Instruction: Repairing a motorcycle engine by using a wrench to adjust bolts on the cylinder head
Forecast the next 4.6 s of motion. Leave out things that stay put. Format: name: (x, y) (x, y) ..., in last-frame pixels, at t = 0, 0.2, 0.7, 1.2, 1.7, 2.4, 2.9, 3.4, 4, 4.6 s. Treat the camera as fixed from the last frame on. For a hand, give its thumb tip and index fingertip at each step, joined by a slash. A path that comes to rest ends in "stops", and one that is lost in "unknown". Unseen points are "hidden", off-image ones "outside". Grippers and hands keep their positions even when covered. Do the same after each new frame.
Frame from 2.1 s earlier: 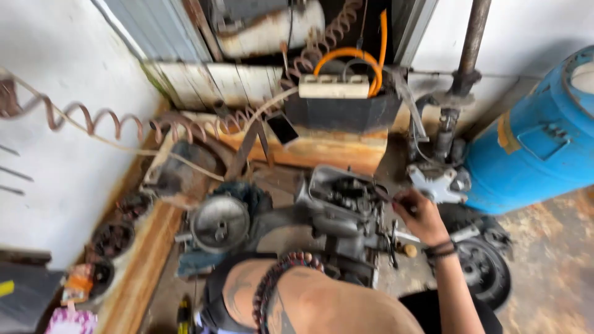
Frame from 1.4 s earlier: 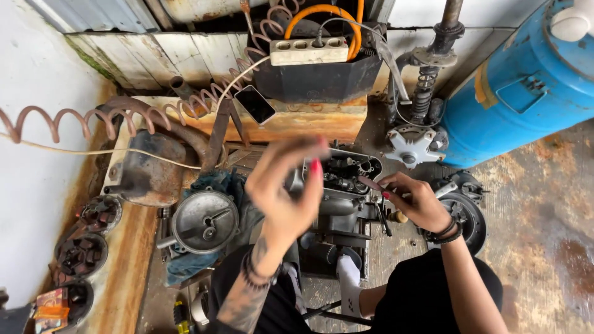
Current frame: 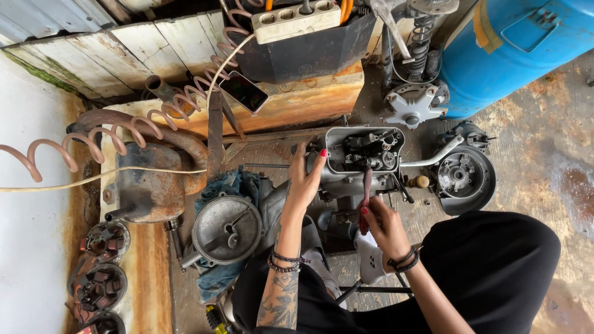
red toothbrush: (366, 200) (378, 186) (431, 133) (404, 134) (402, 143) (420, 135) (416, 139) (429, 130) (408, 147) (408, 139)
left hand: (323, 155)/(307, 143) (328, 157)/(306, 142) (339, 151)/(316, 128) (343, 155)/(331, 127) (341, 151)/(335, 125) (335, 151)/(323, 117) (332, 152)/(325, 126) stops
right hand: (364, 210)/(358, 211) (380, 199)/(374, 192) (455, 179)/(432, 136) (412, 129)/(398, 137) (407, 139)/(394, 147) (431, 125)/(414, 136) (426, 134)/(412, 141) (434, 130)/(427, 126) (408, 147)/(410, 144) (409, 139)/(410, 136)

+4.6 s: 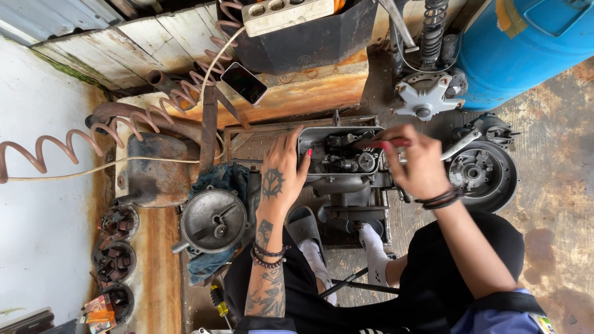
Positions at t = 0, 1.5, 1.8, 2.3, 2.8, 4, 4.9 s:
red toothbrush: (385, 143) (390, 170) (384, 191) (381, 198) (377, 194) (378, 193) (379, 170)
right hand: (386, 142)/(387, 140) (391, 179)/(396, 180) (374, 208)/(385, 189) (384, 203)/(389, 188) (380, 192)/(381, 170) (380, 203)/(383, 179) (384, 177)/(378, 169)

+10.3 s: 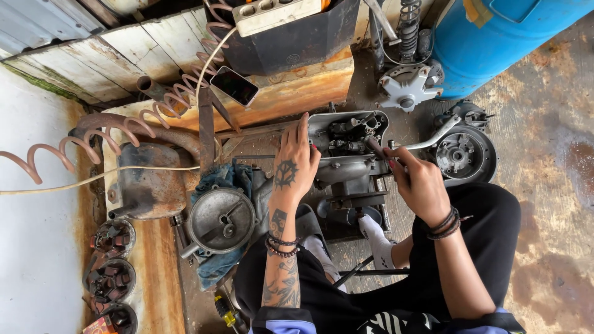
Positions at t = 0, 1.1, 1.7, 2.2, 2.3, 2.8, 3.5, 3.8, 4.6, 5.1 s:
red toothbrush: (386, 158) (369, 146) (353, 154) (371, 157) (370, 152) (352, 148) (349, 153) (349, 150) (345, 136) (349, 141)
left hand: (310, 146)/(306, 114) (309, 146)/(305, 114) (310, 147)/(305, 114) (315, 145)/(305, 115) (316, 144)/(305, 115) (315, 143)/(305, 117) (311, 144)/(305, 118) (310, 144)/(304, 119) (296, 142)/(294, 119) (277, 145)/(282, 122)
right hand: (392, 163)/(386, 153) (377, 153)/(371, 145) (359, 160)/(354, 156) (384, 165)/(378, 148) (387, 167)/(376, 150) (369, 157)/(360, 144) (342, 154)/(335, 150) (342, 148)/(335, 148) (347, 118)/(333, 138) (350, 124)/(335, 143)

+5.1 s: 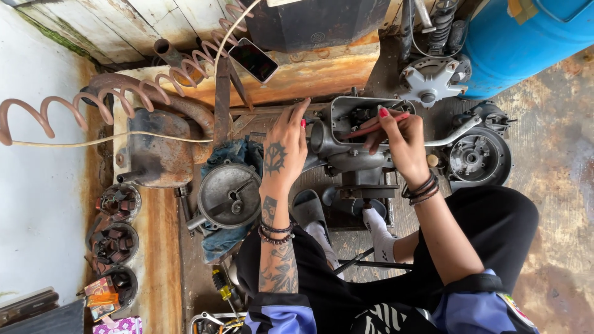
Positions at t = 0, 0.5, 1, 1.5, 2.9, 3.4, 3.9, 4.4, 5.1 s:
red toothbrush: (376, 127) (351, 172) (352, 172) (387, 170) (381, 174) (385, 168) (391, 175) (439, 96) (422, 97)
left hand: (299, 124)/(307, 100) (291, 125)/(297, 101) (299, 127)/(298, 107) (339, 143)/(318, 99) (342, 145)/(325, 109) (342, 145)/(324, 110) (340, 149)/(325, 109) (339, 124)/(330, 105) (341, 115)/(337, 94)
right hand: (380, 109)/(361, 128) (368, 181)/(356, 182) (372, 185)/(362, 179) (387, 178)/(390, 177) (380, 175)/(384, 177) (385, 170)/(389, 172) (395, 177)/(401, 175) (448, 102)/(439, 97) (416, 88)/(427, 101)

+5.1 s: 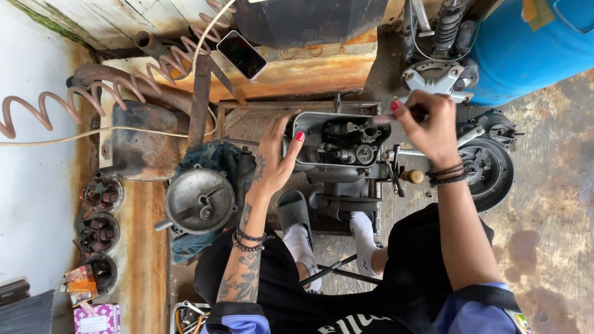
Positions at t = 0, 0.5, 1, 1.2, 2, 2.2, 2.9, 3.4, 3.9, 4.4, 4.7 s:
red toothbrush: (397, 115) (396, 127) (406, 125) (419, 118) (418, 125) (420, 126) (419, 126) (416, 128) (418, 128) stops
right hand: (391, 105)/(403, 120) (378, 127)/(398, 125) (392, 122)/(414, 120) (407, 122)/(420, 119) (415, 127)/(423, 125) (414, 128)/(425, 126) (414, 127)/(425, 126) (410, 129)/(423, 127) (414, 128)/(425, 129) (414, 124)/(427, 123) (417, 127)/(427, 123)

